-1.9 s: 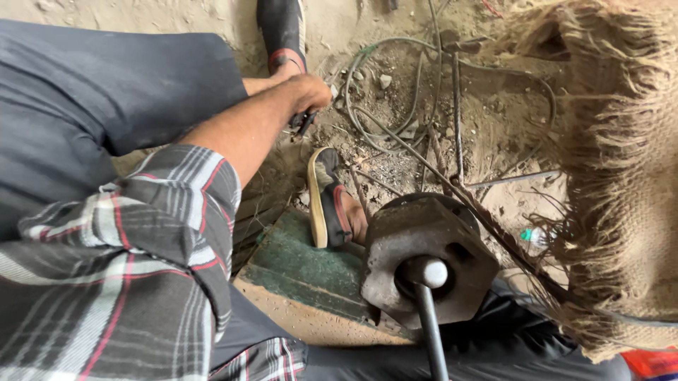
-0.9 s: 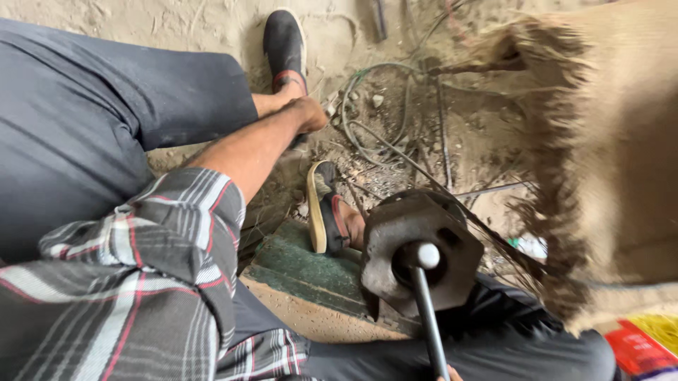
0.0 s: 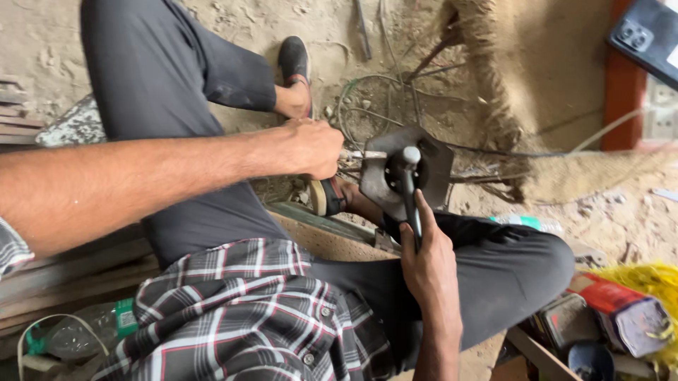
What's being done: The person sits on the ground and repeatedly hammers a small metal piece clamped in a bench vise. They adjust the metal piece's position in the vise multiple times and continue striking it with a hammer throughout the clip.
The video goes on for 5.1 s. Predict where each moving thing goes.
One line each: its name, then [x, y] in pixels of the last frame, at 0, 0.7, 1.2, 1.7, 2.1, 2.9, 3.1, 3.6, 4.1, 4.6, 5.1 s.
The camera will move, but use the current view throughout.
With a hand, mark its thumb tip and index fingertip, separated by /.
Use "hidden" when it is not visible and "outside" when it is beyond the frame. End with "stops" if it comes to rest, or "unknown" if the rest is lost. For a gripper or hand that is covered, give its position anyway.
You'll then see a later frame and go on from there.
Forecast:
ball-peen hammer with metal handle: [410, 197] [410, 191] [410, 182] [409, 174] [409, 163] [450, 151] [440, 156] [437, 166] [432, 166] [452, 169] [445, 169]
locking pliers with dark handles: [335, 156] [327, 154] [310, 127] [313, 134] [319, 134] [325, 132] [321, 129] [320, 131] [317, 132] [316, 135] [367, 173]
left hand: [326, 162]/[322, 156] [285, 129]/[318, 164] [306, 137]/[315, 141] [313, 135]/[313, 137] [318, 134]/[321, 137] [322, 130]/[321, 132] [320, 131]/[324, 134] [319, 133]/[318, 134] [318, 133]/[319, 134] [319, 134]/[319, 136] [366, 180]/[357, 156]
right hand: [407, 228]/[422, 193] [400, 220]/[417, 182] [404, 216]/[421, 177] [397, 205]/[419, 169] [402, 196]/[416, 156] [447, 160]/[455, 129] [440, 161]/[441, 132] [439, 178]/[432, 145] [432, 178]/[424, 145] [452, 179]/[451, 148] [446, 176]/[441, 144]

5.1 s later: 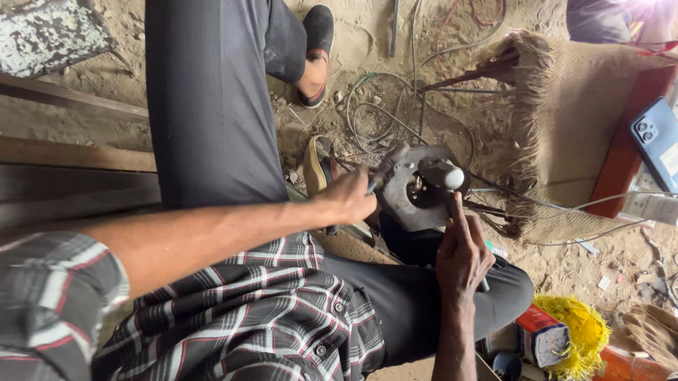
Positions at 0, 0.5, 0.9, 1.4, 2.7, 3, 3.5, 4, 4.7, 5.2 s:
ball-peen hammer with metal handle: [453, 215] [440, 207] [441, 212] [440, 209] [434, 196] [451, 188] [447, 195] [443, 192] [449, 194] [446, 181]
locking pliers with dark handles: [366, 190] [375, 197] [375, 200] [375, 199] [334, 101] [338, 101] [338, 104] [336, 103] [335, 103] [338, 109]
left hand: [365, 199]/[357, 169] [377, 200]/[366, 180] [373, 207]/[363, 186] [373, 209]/[363, 188] [342, 99]/[335, 103] [340, 103]/[338, 111] [342, 103]/[342, 117] [340, 106]/[342, 116] [340, 106]/[341, 114] [339, 109]/[339, 111]
right hand: [451, 221]/[458, 192] [438, 215]/[442, 187] [444, 220]/[444, 192] [439, 219]/[445, 191] [431, 205]/[437, 175] [444, 202]/[452, 171] [442, 205]/[446, 172] [440, 204]/[443, 173] [446, 204]/[449, 174] [442, 192]/[445, 158]

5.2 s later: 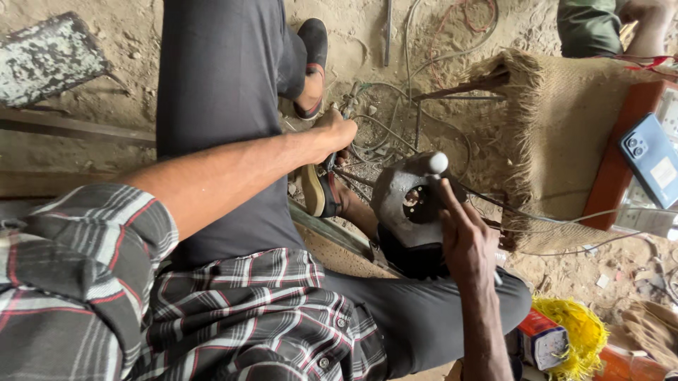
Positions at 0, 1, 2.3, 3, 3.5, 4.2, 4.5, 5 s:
ball-peen hammer with metal handle: [447, 203] [439, 231] [441, 240] [440, 241] [440, 245] [434, 242] [438, 243] [440, 247]
locking pliers with dark handles: [340, 129] [333, 134] [358, 168] [354, 173] [354, 170] [347, 164] [354, 163] [374, 161]
left hand: [342, 130]/[341, 130] [344, 134]/[335, 129] [338, 177]/[360, 162] [356, 161]/[354, 158] [355, 163]/[360, 156] [352, 162]/[354, 159] [351, 160]/[355, 156] [379, 153]/[372, 156]
right hand: [444, 213]/[446, 182] [437, 243]/[434, 214] [434, 245]/[453, 222] [435, 247]/[453, 224] [434, 249]/[452, 227] stops

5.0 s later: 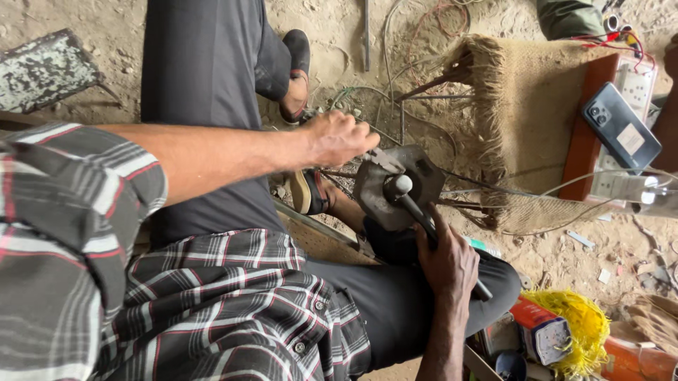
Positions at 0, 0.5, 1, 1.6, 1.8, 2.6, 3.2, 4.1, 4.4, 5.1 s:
locking pliers with dark handles: [355, 143] [360, 124] [309, 133] [335, 121] [365, 113] [471, 89] [474, 91] [494, 96] [492, 104] [352, 124]
small square whitish metal plate piece: hidden hidden [544, 70] [544, 70] [544, 70] [544, 70] [544, 70] [551, 80] [546, 74] [412, 103]
left hand: [359, 135]/[352, 138] [361, 116]/[360, 115] [305, 137]/[308, 138] [337, 135]/[344, 124] [368, 126]/[374, 118] [474, 81]/[472, 79] [479, 80]/[474, 82] [510, 88]/[498, 94] [490, 109]/[480, 114] [350, 143]/[332, 138]
right hand: [417, 226]/[432, 203] [419, 227]/[434, 205] [417, 226]/[433, 205] [417, 226]/[434, 205] [417, 228]/[435, 206] [419, 225]/[436, 204] [422, 224]/[440, 206] [420, 224]/[438, 205] [420, 223]/[438, 204] [418, 218]/[440, 224]

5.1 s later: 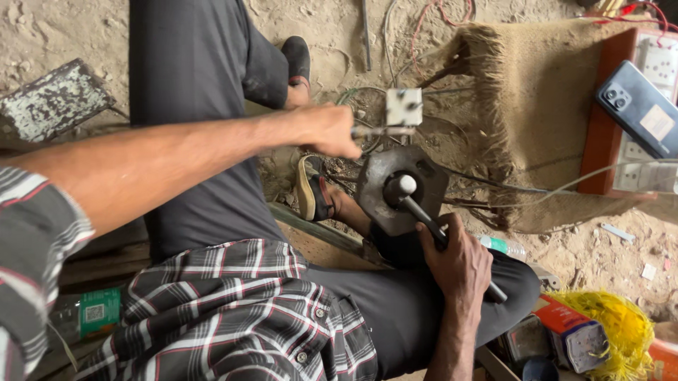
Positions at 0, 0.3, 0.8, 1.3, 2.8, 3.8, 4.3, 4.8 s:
ball-peen hammer with metal handle: [428, 222] [428, 218] [454, 212] [446, 207] [399, 204] [431, 187] [424, 198] [409, 206]
locking pliers with dark handles: [347, 132] [325, 174] [327, 176] [333, 183] [332, 186] [338, 175] [339, 177] [341, 180]
small square whitish metal plate piece: [404, 108] [379, 160] [379, 159] [387, 169] [377, 169] [381, 153] [384, 156] [386, 158]
left hand: [347, 152]/[328, 148] [316, 192]/[305, 186] [321, 191]/[310, 186] [317, 191]/[315, 190] [317, 197]/[317, 197] [334, 185]/[333, 182] [331, 191]/[330, 184] [331, 190]/[327, 188]
right hand: [420, 224]/[445, 230] [422, 222]/[442, 230] [446, 214]/[463, 218] [441, 210]/[457, 215] [397, 214]/[408, 199] [424, 193]/[439, 185] [417, 211]/[433, 194] [403, 216]/[414, 194]

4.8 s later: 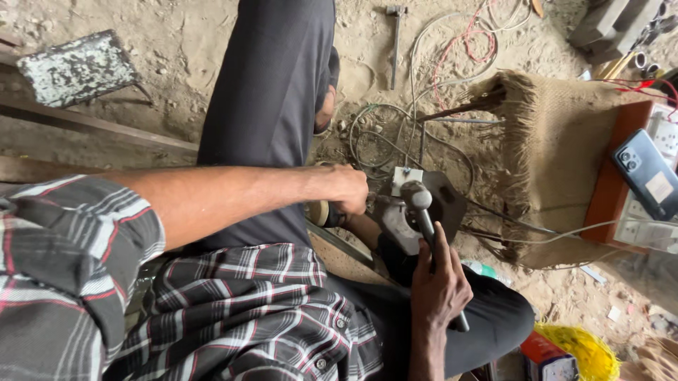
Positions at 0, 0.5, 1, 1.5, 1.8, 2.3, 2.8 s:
ball-peen hammer with metal handle: [429, 234] [448, 240] [452, 242] [470, 238] [439, 227] [440, 233] [450, 252]
small square whitish metal plate piece: [407, 181] [407, 188] [409, 195] [405, 193] stops
right hand: [421, 243]/[436, 223] [443, 243]/[463, 231] [444, 244]/[465, 232] [460, 245]/[478, 234] [436, 236]/[452, 226] [433, 232]/[454, 215] [442, 257]/[459, 247]

